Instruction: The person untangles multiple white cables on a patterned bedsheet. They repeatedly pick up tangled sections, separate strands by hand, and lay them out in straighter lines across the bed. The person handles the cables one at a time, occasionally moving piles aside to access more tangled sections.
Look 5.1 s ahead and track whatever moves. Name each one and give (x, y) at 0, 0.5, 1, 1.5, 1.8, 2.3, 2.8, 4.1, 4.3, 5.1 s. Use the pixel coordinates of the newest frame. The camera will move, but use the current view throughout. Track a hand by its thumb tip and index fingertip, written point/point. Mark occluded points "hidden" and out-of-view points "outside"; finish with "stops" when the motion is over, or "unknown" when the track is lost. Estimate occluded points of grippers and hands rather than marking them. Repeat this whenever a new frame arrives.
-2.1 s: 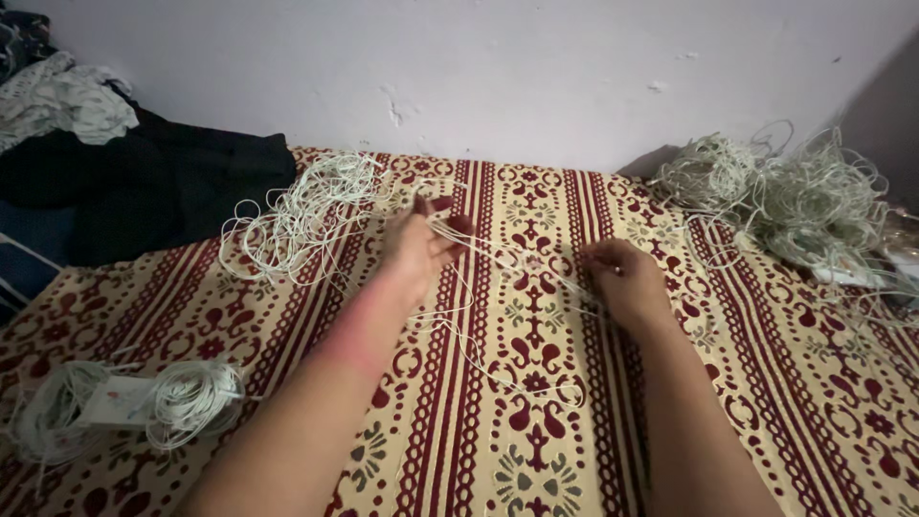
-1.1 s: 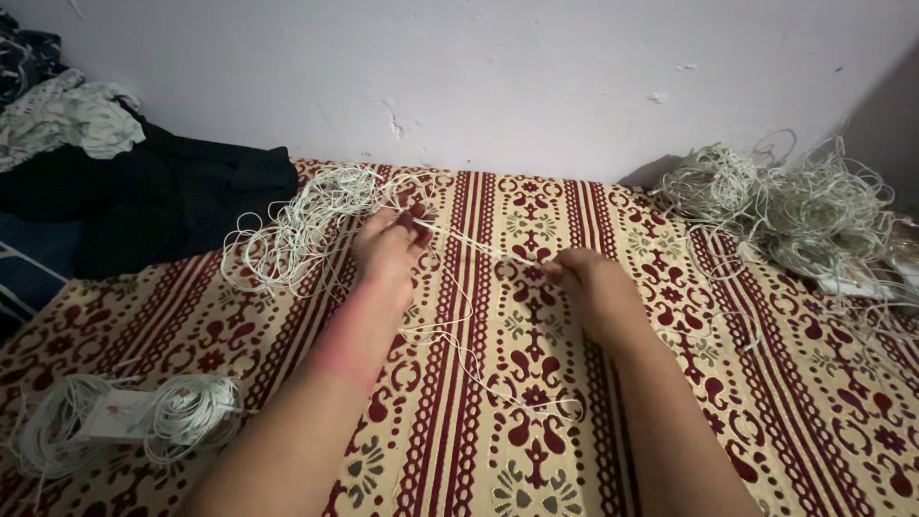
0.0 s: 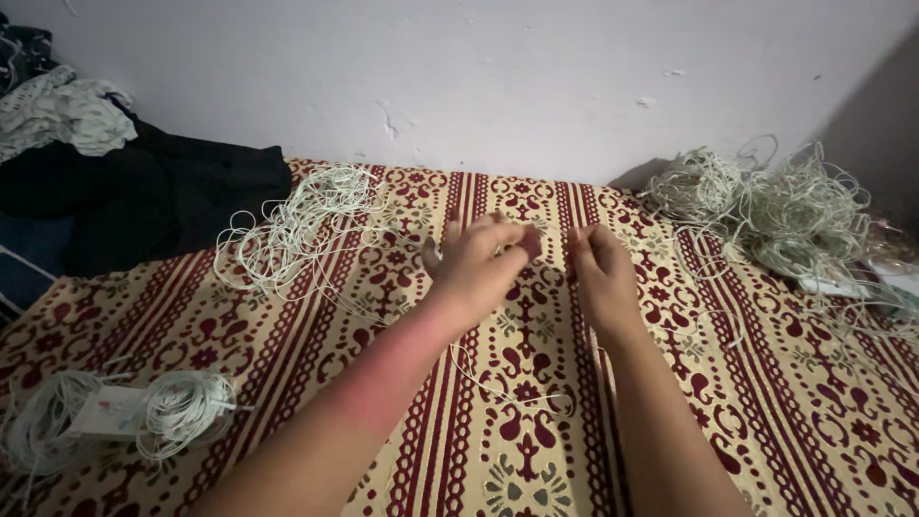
loose tangled white cable: (309, 233) (317, 234) (308, 232) (306, 233) (301, 227) (332, 258) (362, 260) (437, 282) (427, 284) (550, 259)
left hand: (530, 245)/(523, 230) (507, 226)/(537, 237) (499, 213)/(526, 219) (535, 228)/(555, 261) (486, 163)/(532, 156) (472, 233)/(496, 217) (517, 213)/(500, 245) (310, 125)/(313, 154) (348, 117)/(356, 150) (441, 185)/(453, 202)
right hand: (573, 233)/(564, 250) (529, 257)/(508, 229) (511, 267)/(497, 221) (547, 247)/(521, 198) (510, 253)/(485, 254) (546, 240)/(534, 228) (493, 311)/(488, 293) (519, 270)/(512, 220) (453, 293)/(451, 246) (520, 252)/(535, 217)

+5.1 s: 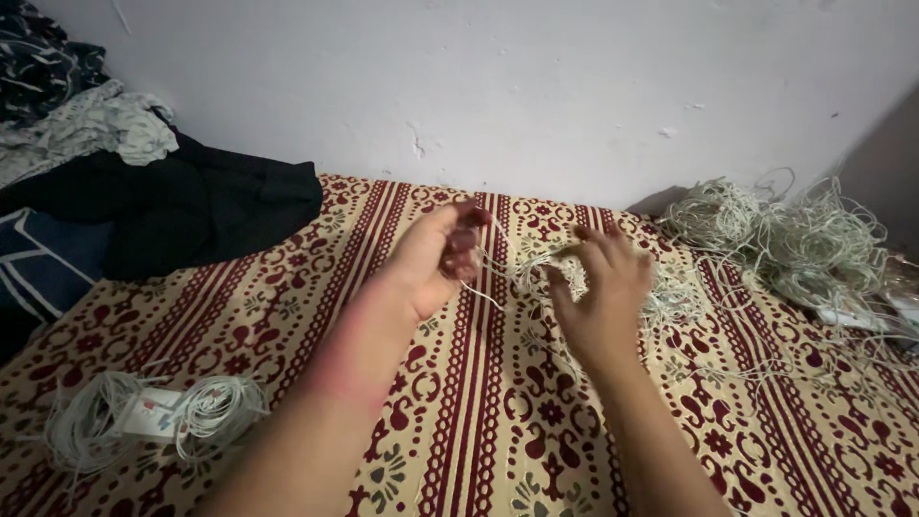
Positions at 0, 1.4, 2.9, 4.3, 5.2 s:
loose tangled white cable: (574, 284) (575, 272) (632, 288) (596, 293) (664, 303)
left hand: (469, 208)/(480, 225) (443, 228)/(443, 177) (519, 268)/(531, 287) (296, 243)/(306, 248) (289, 177)/(304, 195)
right hand: (544, 276)/(558, 241) (551, 312)/(549, 277) (538, 309)/(539, 298) (692, 294)/(693, 281) (566, 315)/(570, 291)

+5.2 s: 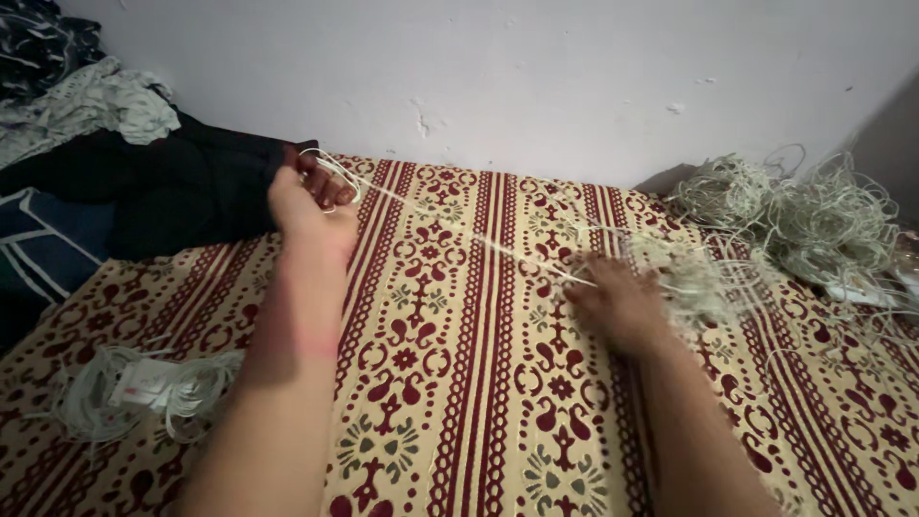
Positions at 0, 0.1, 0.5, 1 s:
loose tangled white cable: (675, 276) (703, 275) (729, 284) (729, 292)
left hand: (293, 149)/(308, 168) (296, 153)/(311, 171) (276, 162)/(293, 172) (529, 201)/(541, 218)
right hand: (574, 289)/(579, 265) (631, 288)/(638, 258) (658, 300)/(673, 251) (505, 285)/(488, 287)

